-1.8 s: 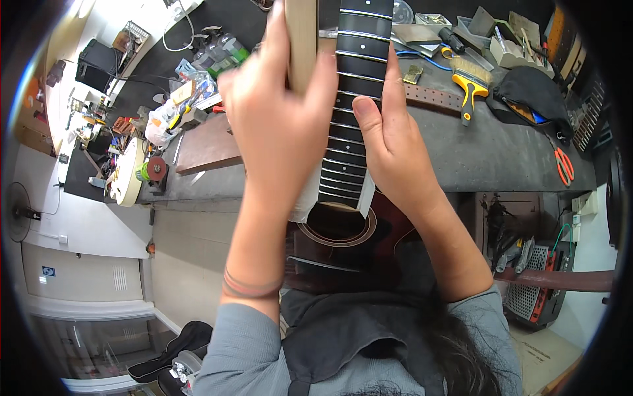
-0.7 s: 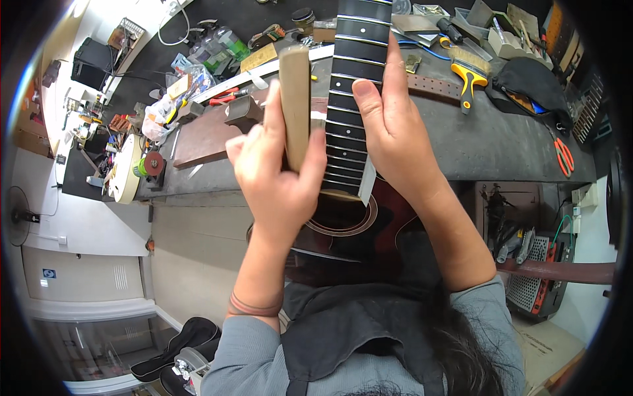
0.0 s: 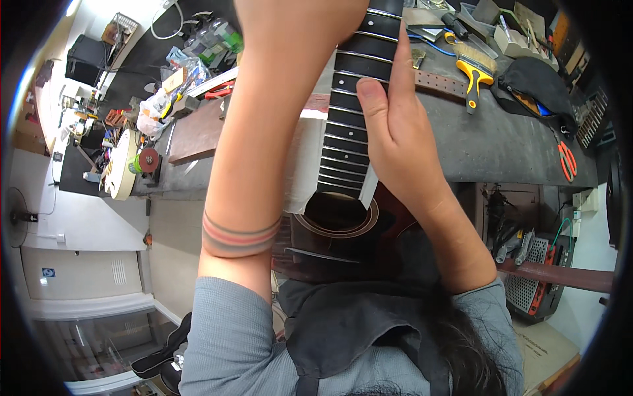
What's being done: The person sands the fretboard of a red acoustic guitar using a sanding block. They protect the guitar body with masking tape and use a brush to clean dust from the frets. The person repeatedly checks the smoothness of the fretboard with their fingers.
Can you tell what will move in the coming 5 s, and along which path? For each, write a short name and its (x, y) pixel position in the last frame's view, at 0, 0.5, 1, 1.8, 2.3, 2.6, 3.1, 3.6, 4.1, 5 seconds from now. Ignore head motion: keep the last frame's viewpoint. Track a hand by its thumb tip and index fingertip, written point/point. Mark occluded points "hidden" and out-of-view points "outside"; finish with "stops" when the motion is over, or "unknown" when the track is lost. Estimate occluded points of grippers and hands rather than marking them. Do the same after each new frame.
wooden sanding block: (303, 115) (310, 123) (311, 88) (315, 24) (301, 95) (313, 134) (313, 134) (312, 133) hidden hidden
left hand: outside (326, 154)/(285, 101) outside (347, 46)/outside (327, 125)/(282, 68) (330, 153)/(289, 100) outside (330, 155)/(289, 101) outside outside

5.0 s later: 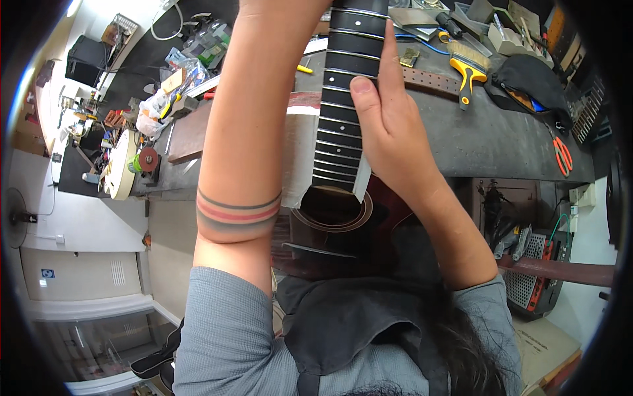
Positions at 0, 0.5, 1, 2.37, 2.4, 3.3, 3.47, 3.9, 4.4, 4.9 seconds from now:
wooden sanding block: hidden (314, 128) hidden (314, 110) (316, 116) (296, 92) (310, 121) (322, 27) (320, 35) (316, 45)
left hand: outside (326, 153)/(289, 101) outside (330, 139)/(293, 85) (329, 143)/(292, 90) (319, 119)/(273, 67) (324, 148)/(286, 96) (340, 65)/(300, 7) (333, 81)/(297, 23) (332, 87)/(298, 29)

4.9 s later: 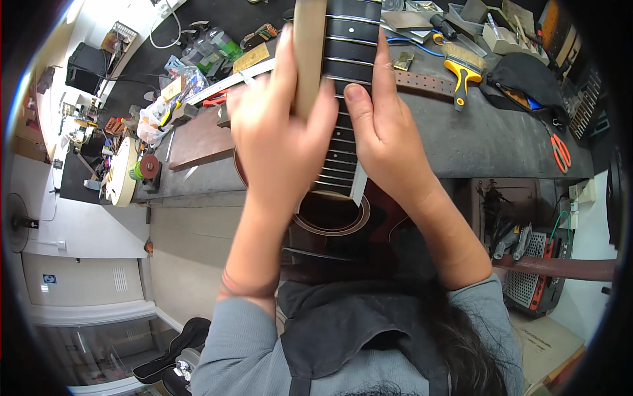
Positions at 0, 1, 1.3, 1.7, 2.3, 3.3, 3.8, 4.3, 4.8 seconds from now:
wooden sanding block: (309, 51) (308, 82) (319, 71) (308, 110) (320, 15) outside outside (151, 126) (212, 159)
red acoustic guitar: (336, 176) (336, 177) (339, 176) (328, 178) (331, 174) (330, 173) (331, 174) (360, 174) (409, 186)
left hand: (326, 92)/(291, 36) (324, 116)/(288, 64) (329, 104)/(298, 54) (317, 140)/(279, 91) (333, 50)/(297, 5) (331, 5)/outside outside (144, 119)/(153, 105) (220, 175)/(212, 154)
right hand: (350, 91)/(386, 32) (348, 90)/(384, 30) (351, 90)/(389, 31) (338, 96)/(379, 32) (347, 89)/(386, 31) (346, 90)/(383, 30) (349, 89)/(384, 32) (423, 74)/(423, 44) (467, 105)/(480, 89)

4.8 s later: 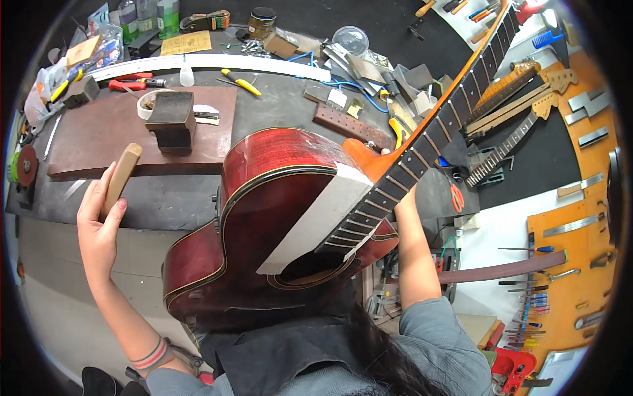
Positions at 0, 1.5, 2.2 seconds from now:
wooden sanding block: (121, 178) (136, 296) (136, 296)
red acoustic guitar: (321, 223) (344, 235) (344, 235)
yellow and black brush: (399, 127) (474, 247) (155, 241)
left hand: (120, 202)/(112, 166) (370, 299)/(410, 259) (232, 247)/(209, 165)
right hand: (391, 156)/(404, 145) (485, 256)/(506, 240) (416, 239)/(417, 219)

